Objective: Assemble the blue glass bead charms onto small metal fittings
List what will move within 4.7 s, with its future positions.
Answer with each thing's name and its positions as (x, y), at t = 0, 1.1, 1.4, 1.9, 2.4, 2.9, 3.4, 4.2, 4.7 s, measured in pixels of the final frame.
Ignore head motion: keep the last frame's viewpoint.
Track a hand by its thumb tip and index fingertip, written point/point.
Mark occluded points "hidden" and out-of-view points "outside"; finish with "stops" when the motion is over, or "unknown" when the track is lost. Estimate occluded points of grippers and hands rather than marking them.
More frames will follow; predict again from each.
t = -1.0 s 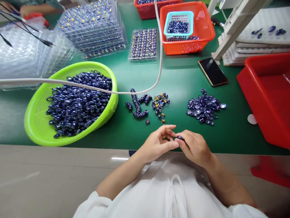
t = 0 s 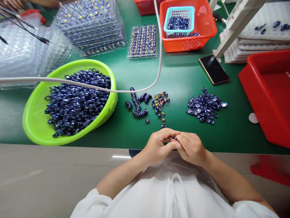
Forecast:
blue bead with gold metal fitting: hidden hidden hidden (172, 132) (168, 129) (180, 131) (178, 134) (176, 139) (175, 143)
left hand: (182, 146)/(182, 135) (79, 97)/(69, 87) (143, 128)/(145, 119) (154, 125)/(159, 119) (154, 127)/(157, 119) (176, 135)/(177, 130) (177, 145)/(176, 144) (175, 144)/(176, 141) (155, 122)/(157, 121)
right hand: (175, 142)/(173, 143) (152, 100)/(153, 94) (158, 110)/(154, 106) (175, 131)/(170, 127) (169, 127)/(168, 128) (182, 132)/(182, 130) (178, 146)/(170, 142) (179, 140)/(177, 142) (180, 141)/(180, 145)

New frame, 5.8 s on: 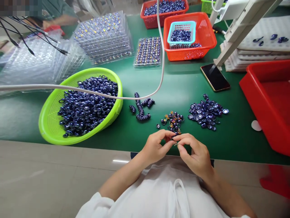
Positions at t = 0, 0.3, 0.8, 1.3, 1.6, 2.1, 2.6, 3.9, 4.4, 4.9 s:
blue bead with gold metal fitting: (177, 144) (179, 141) (179, 140) (177, 142) (177, 144) (174, 138) (172, 139) (177, 142) (175, 139) (176, 143)
left hand: (174, 141)/(175, 136) (180, 145)/(182, 139) (180, 146)/(182, 139) (179, 147)/(183, 139) (179, 149)/(184, 141) (175, 142)/(181, 136) (172, 138)/(173, 135) (178, 142)/(181, 140) (176, 137)/(177, 136) (175, 138)/(178, 135)
right hand: (181, 145)/(180, 148) (183, 139)/(183, 142) (182, 139)/(184, 143) (180, 141)/(181, 146) (179, 143)/(182, 146) (177, 139)/(180, 141) (184, 142)/(183, 141) (180, 139)/(181, 143) (180, 148)/(171, 148) (182, 144)/(179, 141)

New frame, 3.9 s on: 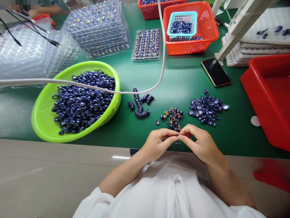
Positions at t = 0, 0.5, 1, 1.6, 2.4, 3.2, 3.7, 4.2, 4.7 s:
blue bead with gold metal fitting: (177, 138) (175, 135) (176, 139) (176, 139) (179, 140) (177, 135) (182, 140) (172, 134) (173, 136)
blue oval ring frame: hidden hidden (176, 133) (176, 135) (179, 138) (176, 132) (182, 137) (174, 131) (175, 131)
blue oval cap: hidden hidden hidden hidden hidden (215, 124) (185, 137) (181, 132) (176, 133)
left hand: (178, 138)/(181, 136) (176, 133)/(177, 132) (175, 134)/(178, 131) (175, 138)/(180, 133) (176, 140)/(181, 136) (175, 133)/(178, 130) (180, 137)/(185, 135) (174, 133)/(174, 130) (174, 134)/(175, 129)
right hand: (180, 135)/(181, 139) (180, 144)/(171, 144) (182, 140)/(179, 137) (182, 139)/(178, 136) (180, 137)/(179, 137) (216, 126)/(214, 123) (184, 135)/(185, 130) (183, 137)/(181, 133) (178, 137)/(177, 133)

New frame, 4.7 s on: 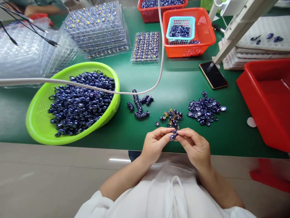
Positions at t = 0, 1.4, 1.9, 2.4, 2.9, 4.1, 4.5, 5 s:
blue bead with gold metal fitting: (173, 137) (179, 142) (178, 142) (180, 145) (178, 145) (177, 146) (178, 141) (178, 139)
blue oval ring frame: (174, 133) (177, 138) (178, 139) (178, 141) (177, 141) (177, 142) hidden hidden
blue oval cap: (176, 134) (180, 140) (180, 140) (181, 142) (179, 141) (177, 140) (177, 137) (178, 136)
left hand: (174, 135)/(174, 130) (175, 141)/(179, 137) (176, 142)/(179, 138) (176, 143)/(179, 139) (175, 142)/(180, 138) (174, 143)/(178, 141) (175, 139)/(176, 136) (177, 138)/(177, 137)
right hand: (178, 138)/(177, 135) (180, 140)/(179, 137) (181, 141)/(180, 138) (180, 141)/(181, 140) (181, 144)/(182, 142) (177, 142)/(175, 136) (178, 139)/(175, 134) (181, 139)/(179, 135)

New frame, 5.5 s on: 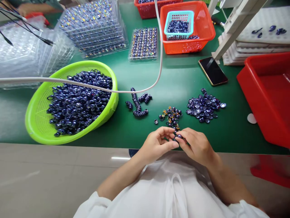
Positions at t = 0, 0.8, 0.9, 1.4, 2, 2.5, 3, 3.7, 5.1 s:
blue bead with gold metal fitting: (178, 137) (173, 141) (164, 141) hidden hidden hidden hidden hidden hidden
blue oval cap: (179, 136) (173, 141) (164, 141) hidden hidden hidden hidden hidden hidden
blue bead with gold metal fitting: hidden hidden hidden (178, 121) (176, 133) (180, 140) (175, 139) (174, 142) (176, 136)
blue oval ring frame: hidden hidden hidden hidden hidden hidden hidden (157, 121) (175, 135)
left hand: (179, 145)/(176, 132) (178, 151)/(178, 137) (169, 150)/(168, 131) (93, 101)/(70, 84) (174, 131)/(177, 125) (180, 137)/(178, 138) (174, 142)/(175, 140) (157, 123)/(159, 120) (175, 137)/(179, 133)
right hand: (178, 139)/(176, 136) (172, 144)/(170, 144) (165, 145)/(159, 139) (179, 121)/(178, 119) (182, 134)/(181, 135) (174, 143)/(176, 134) (179, 142)/(176, 141) (178, 141)/(178, 144) (178, 134)/(180, 138)

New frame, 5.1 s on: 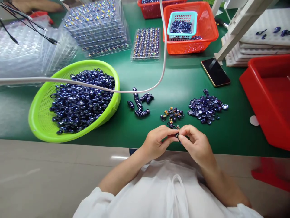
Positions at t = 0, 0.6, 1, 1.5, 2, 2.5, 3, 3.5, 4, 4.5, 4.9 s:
left hand: (176, 138)/(181, 134) (177, 140)/(184, 134) (176, 132)/(176, 129) (174, 134)/(174, 132) (179, 135)/(181, 130) (179, 134)/(179, 128) (183, 141)/(181, 136) (179, 135)/(178, 136) (178, 136)/(178, 133) (177, 139)/(180, 135) (177, 139)/(181, 137)
right hand: (180, 135)/(181, 139) (177, 135)/(182, 136) (181, 134)/(181, 133) (178, 143)/(176, 141) (180, 136)/(180, 136) (180, 135)/(179, 135) (180, 138)/(184, 137) (182, 145)/(173, 147) (185, 140)/(183, 138) (183, 141)/(180, 138) (183, 141)/(178, 139)

